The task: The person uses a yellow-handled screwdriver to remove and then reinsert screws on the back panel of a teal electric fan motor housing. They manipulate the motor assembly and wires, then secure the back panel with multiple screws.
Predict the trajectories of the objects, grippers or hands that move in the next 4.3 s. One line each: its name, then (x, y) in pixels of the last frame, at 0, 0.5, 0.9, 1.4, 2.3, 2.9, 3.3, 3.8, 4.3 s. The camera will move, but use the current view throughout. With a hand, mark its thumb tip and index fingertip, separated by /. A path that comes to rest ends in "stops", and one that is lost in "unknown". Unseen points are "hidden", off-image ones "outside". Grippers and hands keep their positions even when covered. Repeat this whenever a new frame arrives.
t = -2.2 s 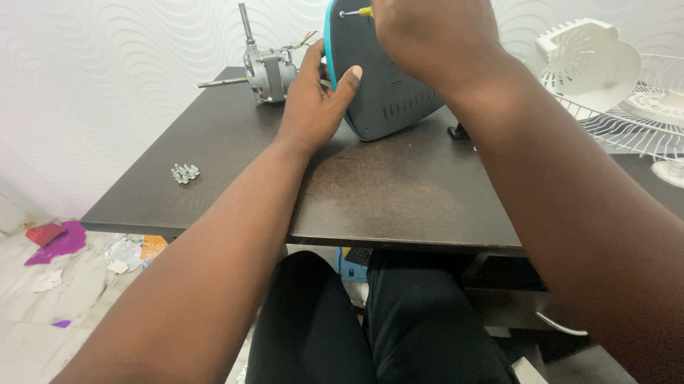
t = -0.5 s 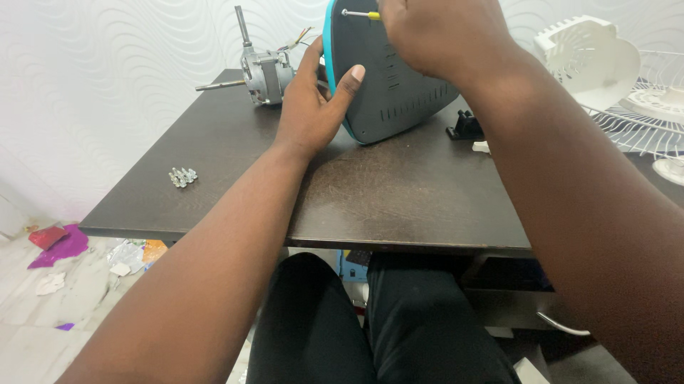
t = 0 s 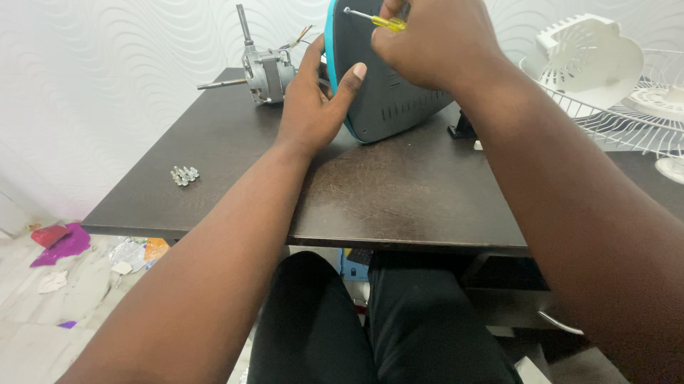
yellow-handled screwdriver: (389, 23) (381, 18) (374, 12) stops
right hand: (383, 37)/(395, 23) (360, 24)/(377, 39) (352, 8)/(366, 22) (355, 12)/(362, 15) (356, 15)/(360, 13) (360, 12)/(365, 14) (354, 12)/(365, 20) (357, 16)/(366, 20) (355, 10)/(367, 18)

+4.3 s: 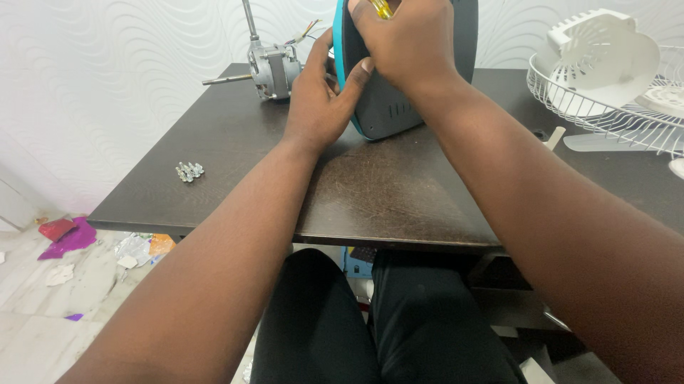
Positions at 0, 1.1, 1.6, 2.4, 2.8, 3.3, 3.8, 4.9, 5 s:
yellow-handled screwdriver: (381, 6) (389, 40) (381, 50) (376, 53) (359, 66) (336, 89) (301, 140) (279, 158) (278, 159)
small silver screw: hidden (363, 41) (355, 55) hidden hidden hidden hidden (228, 157) (228, 158)
left hand: (370, 65)/(339, 27) (367, 67)/(338, 29) (349, 64)/(330, 34) (350, 56)/(348, 52) (305, 73)/(300, 73) (269, 139)/(266, 138) (252, 148)/(243, 149) (236, 166)/(207, 184) (237, 164)/(207, 183)
right hand: (362, 3)/(373, 12) (368, 42)/(372, 46) (363, 54)/(364, 59) (359, 58)/(356, 67) (342, 70)/(342, 78) (318, 95)/(324, 106) (312, 137)/(305, 133) (276, 168)/(284, 151) (276, 171)/(281, 154)

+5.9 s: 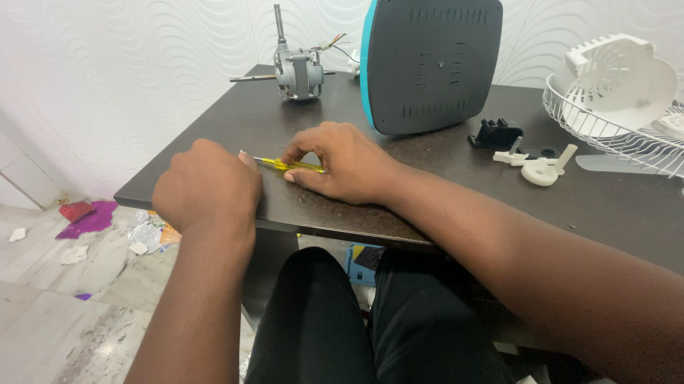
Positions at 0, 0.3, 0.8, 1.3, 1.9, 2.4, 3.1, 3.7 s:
yellow-handled screwdriver: (292, 165) (284, 167) (279, 168) (279, 167) (305, 161) (367, 156) (390, 156) (390, 156)
teal fan base with dark gray panel: (432, 62) (432, 62) (432, 62) (432, 62) (432, 62) (432, 62) (427, 53) (403, 59)
small silver screw: (242, 153) (232, 153) (219, 154) (220, 155) (220, 157) hidden hidden hidden
left hand: (242, 158)/(218, 177) (233, 159)/(208, 178) (223, 162)/(209, 184) (223, 162)/(210, 185) (224, 166)/(211, 189) (310, 110)/(291, 134) (371, 64)/(347, 49) (339, 70)/(327, 56)
right hand: (289, 178)/(287, 163) (281, 180)/(279, 164) (279, 181)/(274, 165) (277, 181)/(274, 167) (308, 173)/(304, 157) (374, 171)/(372, 154) (462, 71)/(473, 70) (458, 54)/(488, 31)

